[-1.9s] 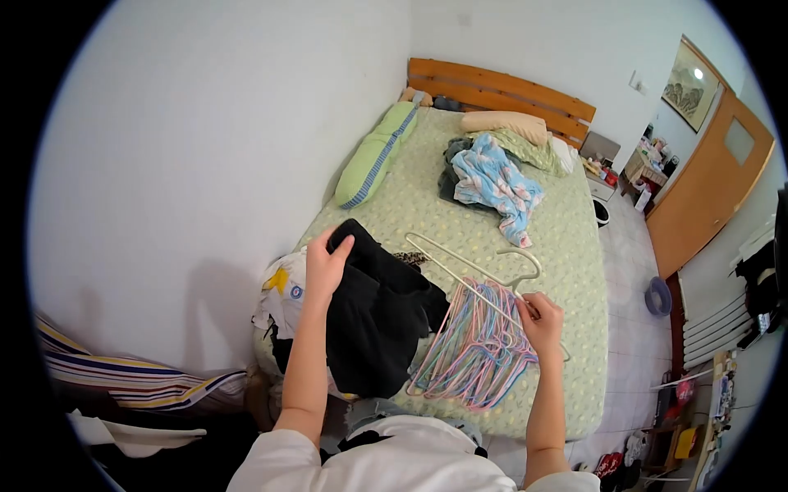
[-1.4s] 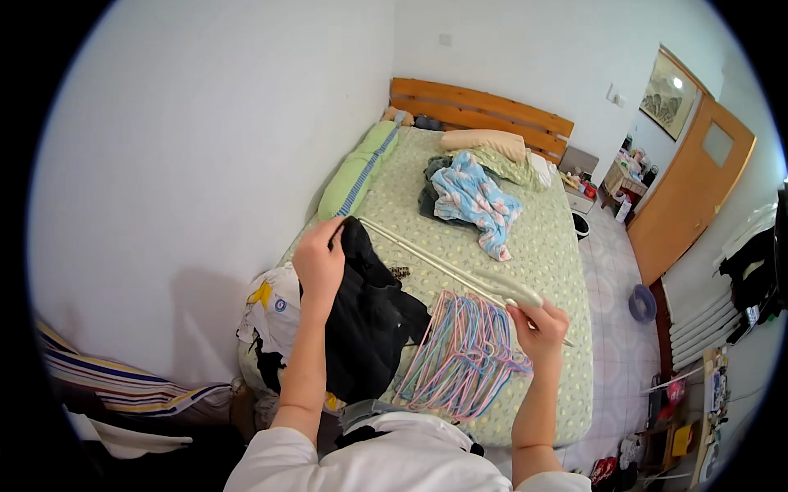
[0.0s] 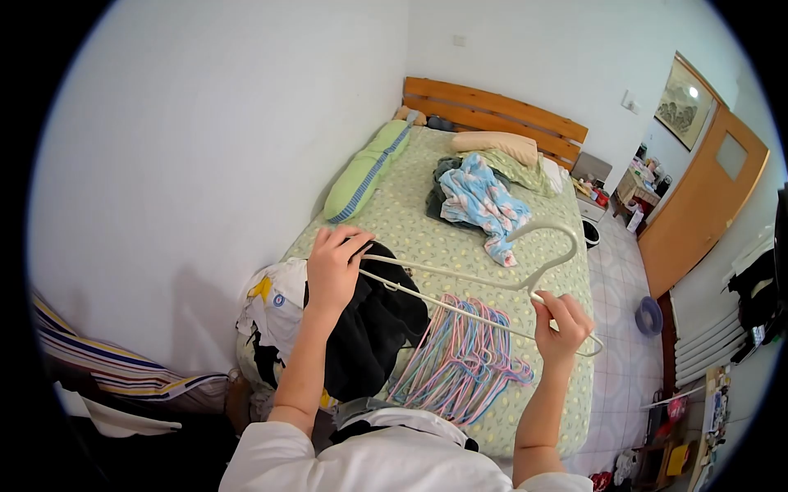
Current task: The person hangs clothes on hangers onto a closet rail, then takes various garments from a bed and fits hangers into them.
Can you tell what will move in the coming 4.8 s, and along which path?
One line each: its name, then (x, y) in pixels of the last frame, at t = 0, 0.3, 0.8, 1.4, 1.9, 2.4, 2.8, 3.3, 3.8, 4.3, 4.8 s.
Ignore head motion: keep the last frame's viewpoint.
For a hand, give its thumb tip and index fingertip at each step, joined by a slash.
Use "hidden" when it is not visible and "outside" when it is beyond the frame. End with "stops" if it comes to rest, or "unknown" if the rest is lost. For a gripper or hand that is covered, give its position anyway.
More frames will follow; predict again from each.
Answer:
black garment: (373, 320) (375, 333) (369, 330) (375, 319) (351, 322) (374, 309) (382, 308) (394, 305) (376, 303) (386, 312) (436, 338)
white plastic hanger: (499, 293) (452, 297) (447, 299) (397, 266) (342, 261) (355, 276) (372, 262) (402, 249) (378, 243) (402, 257) (463, 284)
left hand: (365, 249)/(369, 237) (393, 266)/(393, 258) (434, 279)/(430, 270) (383, 233)/(387, 225) (323, 235)/(329, 224) (337, 260)/(342, 250) (371, 248)/(368, 244) (334, 249)/(328, 243) (324, 248)/(314, 245) (332, 262)/(336, 227) (364, 288)/(367, 272)
right hand: (537, 299)/(540, 296) (479, 300)/(482, 297) (461, 300)/(465, 301) (410, 337)/(411, 320) (433, 336)/(438, 328) (477, 276)/(480, 268) (411, 276)/(420, 260) (444, 261)/(458, 253) (475, 265)/(483, 268) (500, 281)/(498, 295) (551, 300)/(555, 305)

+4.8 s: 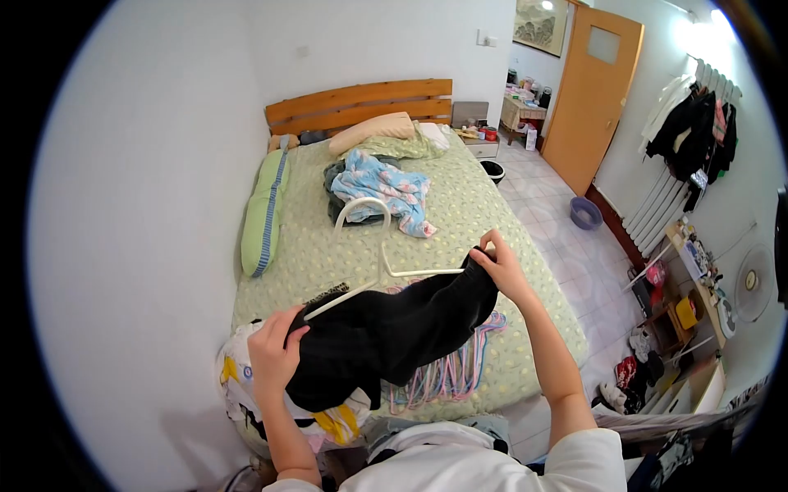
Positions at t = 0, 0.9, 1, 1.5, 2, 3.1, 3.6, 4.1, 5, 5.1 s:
black garment: (388, 335) (630, 321) (635, 332) (580, 327) (541, 334) stops
white plastic hanger: (385, 277) (659, 282) (668, 290) (584, 276) (538, 281) (535, 289) stops
left hand: (304, 325)/(298, 309) (616, 319)/(612, 300) (631, 326)/(627, 311) (558, 293)/(553, 287) (520, 294)/(515, 291) (514, 309)/(514, 302) (426, 328)/(422, 319) (317, 368)/(312, 361) (302, 336)/(288, 329) (309, 336)/(290, 328)
right hand: (472, 251)/(479, 253) (675, 268)/(687, 270) (684, 272)/(694, 272) (604, 279)/(608, 277) (557, 285)/(558, 283) (528, 298)/(525, 294) (434, 317)/(429, 311) (327, 365)/(317, 353) (323, 350)/(322, 347) (327, 357)/(325, 353)

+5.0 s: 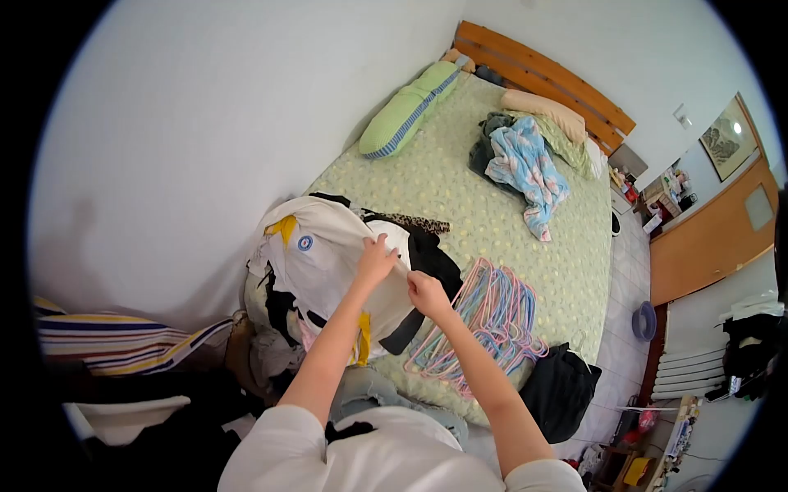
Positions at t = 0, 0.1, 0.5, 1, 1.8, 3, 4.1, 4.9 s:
white shirt with yellow sleeves: (310, 271) (310, 271) (310, 271) (326, 284) (345, 285) (413, 305) (410, 309) (431, 308)
cream garment: (363, 252) (362, 256) (372, 275) (358, 261) (315, 242) stops
left hand: (394, 255)/(384, 237) (402, 260)/(387, 238) (364, 244)/(347, 229) (324, 262)/(317, 265) (362, 243)/(363, 232) (415, 220)/(424, 228) (360, 231)/(359, 215) (379, 220)/(377, 186)
right hand: (412, 287)/(415, 285) (414, 297)/(415, 294) (423, 301)/(423, 298) (405, 308)/(408, 294) (363, 260)/(359, 254) (444, 280)/(464, 267) (485, 269)/(473, 266) (533, 238)/(522, 217)

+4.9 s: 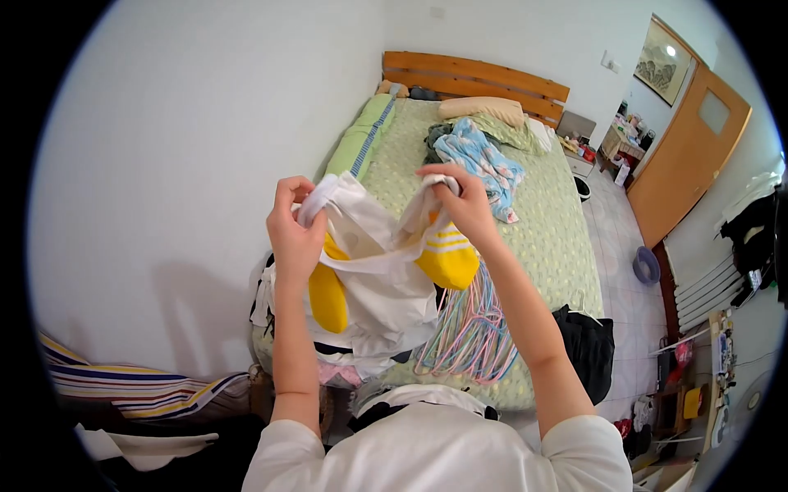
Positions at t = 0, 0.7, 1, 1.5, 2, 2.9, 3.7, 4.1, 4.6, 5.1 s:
white shirt with yellow sleeves: (382, 271) (386, 322) (392, 321) (393, 317) (398, 314) (390, 310) (356, 306) (341, 302) (346, 314) (346, 309)
pink plastic hanger: hidden hidden hidden (463, 313) (463, 313) (454, 286) (430, 295) (428, 290) (392, 274) (349, 268)
left hand: (319, 208)/(309, 183) (358, 293)/(361, 293) (357, 292)/(365, 295) (358, 305)/(361, 297) (370, 300)/(356, 283) (352, 282)/(356, 272) (411, 285)/(419, 277) (401, 293)/(381, 282) (388, 265)/(364, 274) (336, 256)/(325, 254)
right hand: (437, 190)/(421, 177) (413, 287)/(413, 283) (447, 317)/(454, 313) (454, 332)/(462, 326) (445, 330)/(460, 329) (457, 290)/(462, 287) (420, 295)/(430, 295) (424, 295)/(426, 291) (398, 311)/(403, 297) (399, 336)/(391, 322)

